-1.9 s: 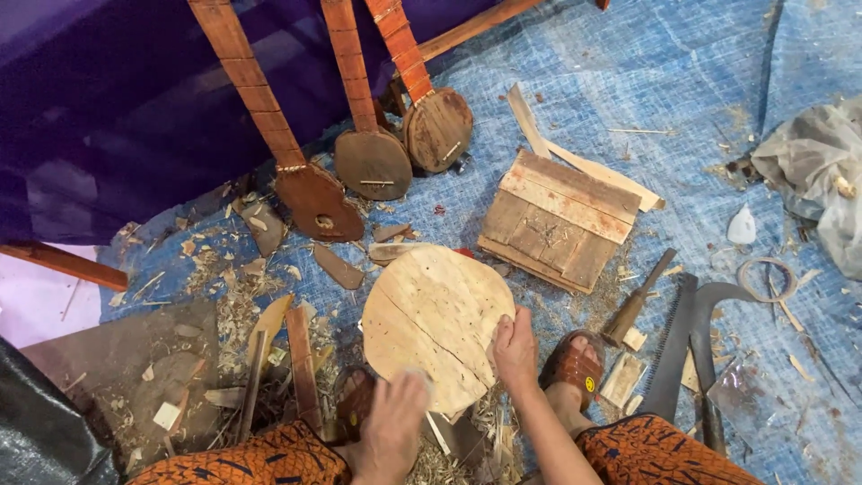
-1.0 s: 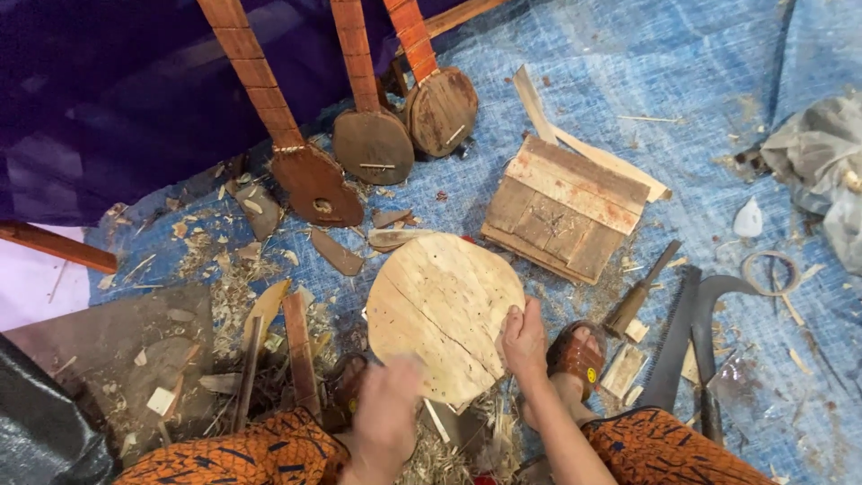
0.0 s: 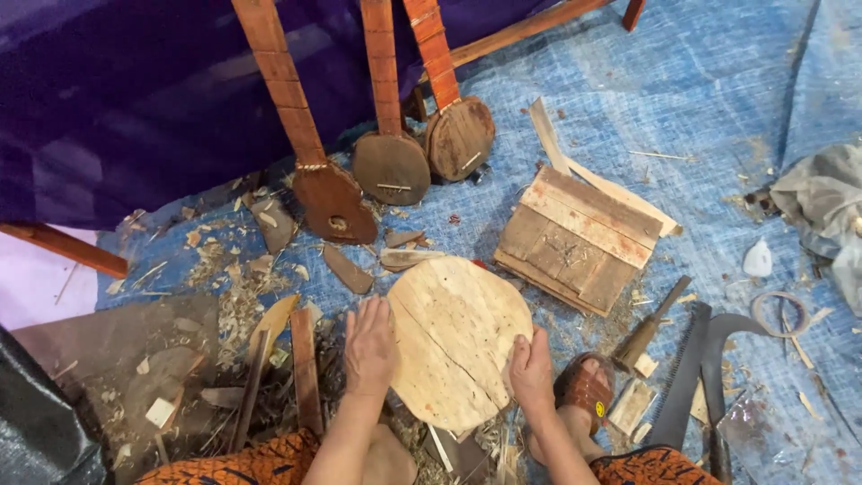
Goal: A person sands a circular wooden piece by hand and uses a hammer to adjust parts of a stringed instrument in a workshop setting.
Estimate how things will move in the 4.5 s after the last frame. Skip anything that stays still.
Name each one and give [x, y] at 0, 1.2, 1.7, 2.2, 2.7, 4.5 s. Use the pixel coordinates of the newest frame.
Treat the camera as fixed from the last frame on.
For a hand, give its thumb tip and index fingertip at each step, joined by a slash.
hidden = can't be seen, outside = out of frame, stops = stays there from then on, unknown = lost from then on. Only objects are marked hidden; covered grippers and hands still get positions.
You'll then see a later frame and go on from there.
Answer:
round-topped wooden stool: [458, 341] [440, 341] [448, 339] [441, 342] [441, 343] hidden
left hand: [385, 324]/[388, 300] [518, 311]/[533, 292] [494, 401]/[509, 375] [458, 424]/[468, 394] [460, 432]/[484, 401] unknown
right hand: [522, 338]/[523, 330] [526, 347]/[521, 332] [529, 348]/[522, 332] [519, 353]/[521, 329] [517, 346]/[513, 333] outside

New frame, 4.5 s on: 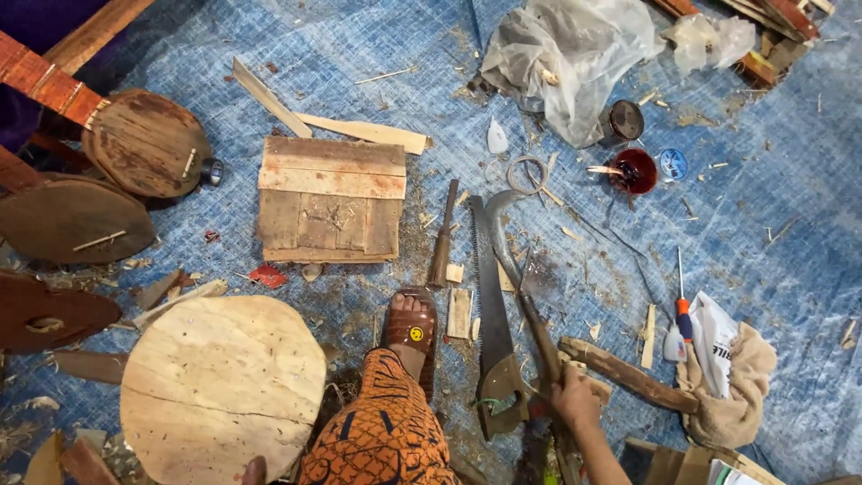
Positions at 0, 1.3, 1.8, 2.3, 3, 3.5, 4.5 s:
round-topped wooden stool: hidden [225, 373] [222, 389] [222, 384] [227, 376] [181, 384] [132, 397]
claw hammer: hidden hidden hidden [407, 423] [382, 380] [435, 349] [272, 327]

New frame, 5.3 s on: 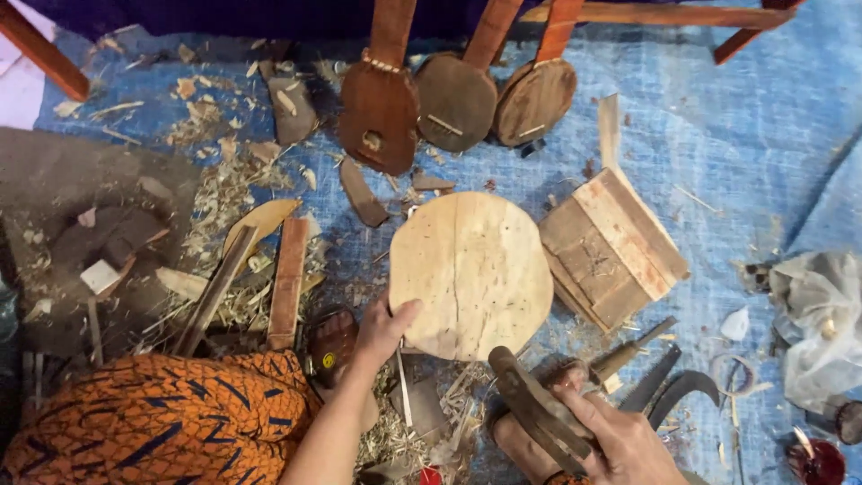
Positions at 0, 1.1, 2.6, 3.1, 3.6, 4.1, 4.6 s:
round-topped wooden stool: [470, 276] [478, 285] [480, 279] [482, 276] [482, 284] stops
claw hammer: [541, 411] [514, 383] [476, 305] [477, 334] [469, 330] [570, 264] [583, 260]
left hand: [417, 306]/[414, 288] [429, 311]/[417, 276] [407, 294]/[416, 277] [414, 289]/[427, 296] [417, 298]/[426, 284] [438, 320]/[423, 279] [437, 320]/[423, 282]
right hand: [566, 442]/[556, 387] [532, 416]/[527, 371] [475, 353]/[495, 312] [472, 384]/[489, 344] [473, 378]/[491, 339] [561, 311]/[593, 275] [569, 310]/[601, 268]

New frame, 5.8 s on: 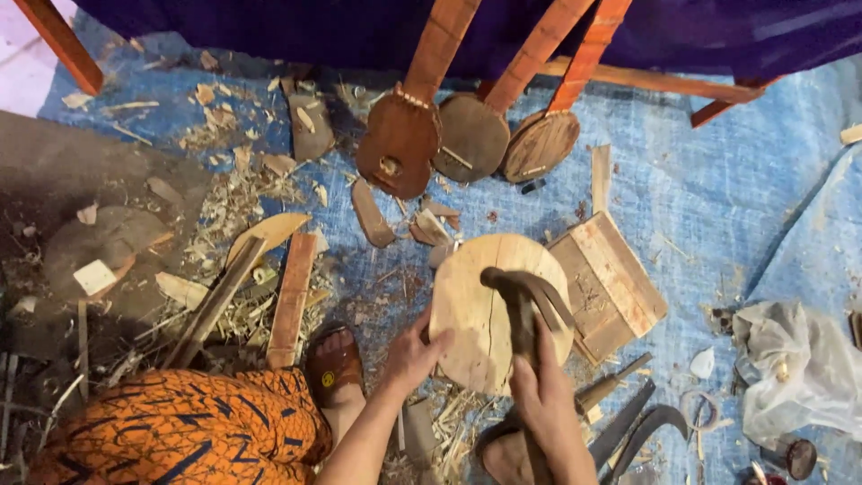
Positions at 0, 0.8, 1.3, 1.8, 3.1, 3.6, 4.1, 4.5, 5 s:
round-topped wooden stool: [496, 315] [502, 303] [500, 319] [500, 319] [500, 319] [485, 312] [497, 316] [483, 315] [473, 326]
claw hammer: [523, 299] [477, 373] outside outside [577, 436] stops
small grey sandpaper piece: hidden hidden hidden hidden hidden hidden hidden [560, 360] [617, 330]
left hand: [452, 332]/[435, 302] [416, 310]/[429, 343] [404, 329]/[401, 304] [450, 427]/[483, 380] [554, 340]/[560, 311] [469, 279]/[467, 275] [472, 282]/[458, 259] [471, 270]/[460, 261] [402, 308]/[391, 307]
right hand: [521, 364]/[537, 319] [491, 422]/[498, 391] outside outside [573, 345]/[560, 318] [534, 295]/[538, 261] [562, 319]/[557, 305] [565, 361]/[552, 339] [614, 328]/[609, 307]

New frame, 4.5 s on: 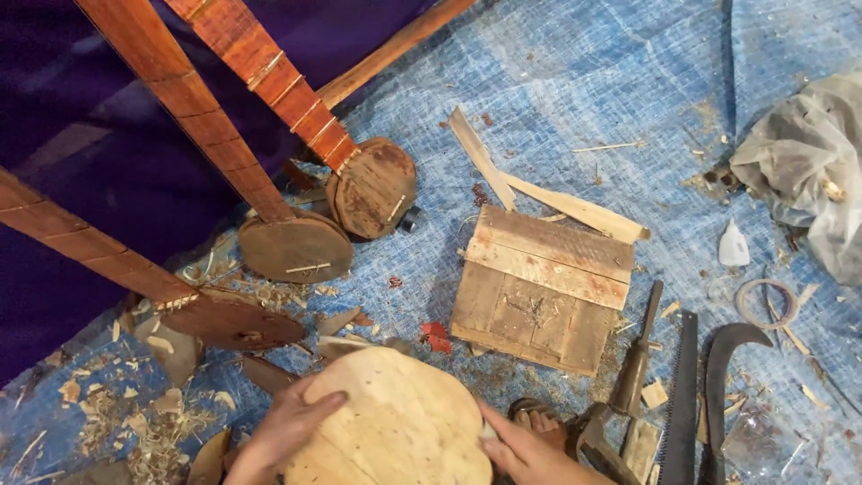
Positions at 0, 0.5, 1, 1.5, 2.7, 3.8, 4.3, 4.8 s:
round-topped wooden stool: [391, 431] [407, 424] [414, 419] [414, 415] [401, 390] [407, 389] [400, 394] [406, 418]
small grey sandpaper piece: [488, 431] [513, 365] [483, 363] [483, 374] [389, 463] [394, 463] [404, 426] [426, 412]
left hand: [341, 401]/[338, 385] [349, 437]/[347, 433] outside/[374, 420] [415, 475]/[391, 408] [415, 464]/[413, 431] [421, 451]/[409, 409] [411, 448]/[406, 403] [396, 483]/[409, 443]
right hand: [486, 439]/[473, 400] [504, 372]/[494, 338] [492, 363]/[474, 364] [494, 367]/[479, 370] [387, 468]/[403, 451] [391, 453]/[383, 436] [412, 404]/[405, 404] [499, 327]/[495, 318]

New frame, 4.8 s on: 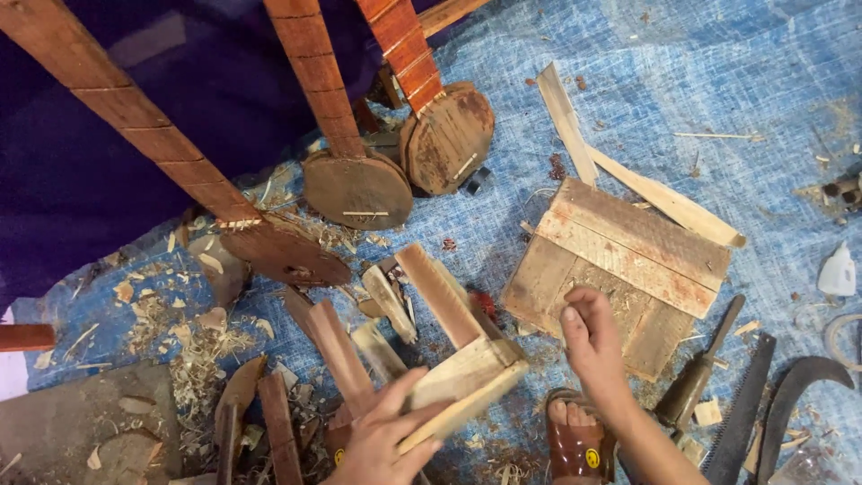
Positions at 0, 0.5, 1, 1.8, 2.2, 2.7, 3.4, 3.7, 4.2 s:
round-topped wooden stool: [444, 384] [458, 428] [474, 421] [430, 379] [433, 392] stops
small grey sandpaper piece: [481, 386] [511, 376] [478, 382] [425, 391] [411, 418] [420, 397] [374, 404] [373, 419] [421, 413]
left hand: [432, 447]/[447, 410] [397, 470]/[397, 400] [428, 462]/[423, 394] [358, 421]/[367, 386] [358, 430]/[371, 392] [362, 433]/[374, 391] [360, 434]/[362, 393] stops
right hand: [565, 311]/[560, 301] [514, 334]/[519, 340] [490, 320]/[490, 326] [455, 392]/[448, 375] [425, 445]/[427, 420] [432, 406]/[424, 396] [387, 411]/[369, 399] [394, 437]/[382, 423] [453, 432]/[425, 415]

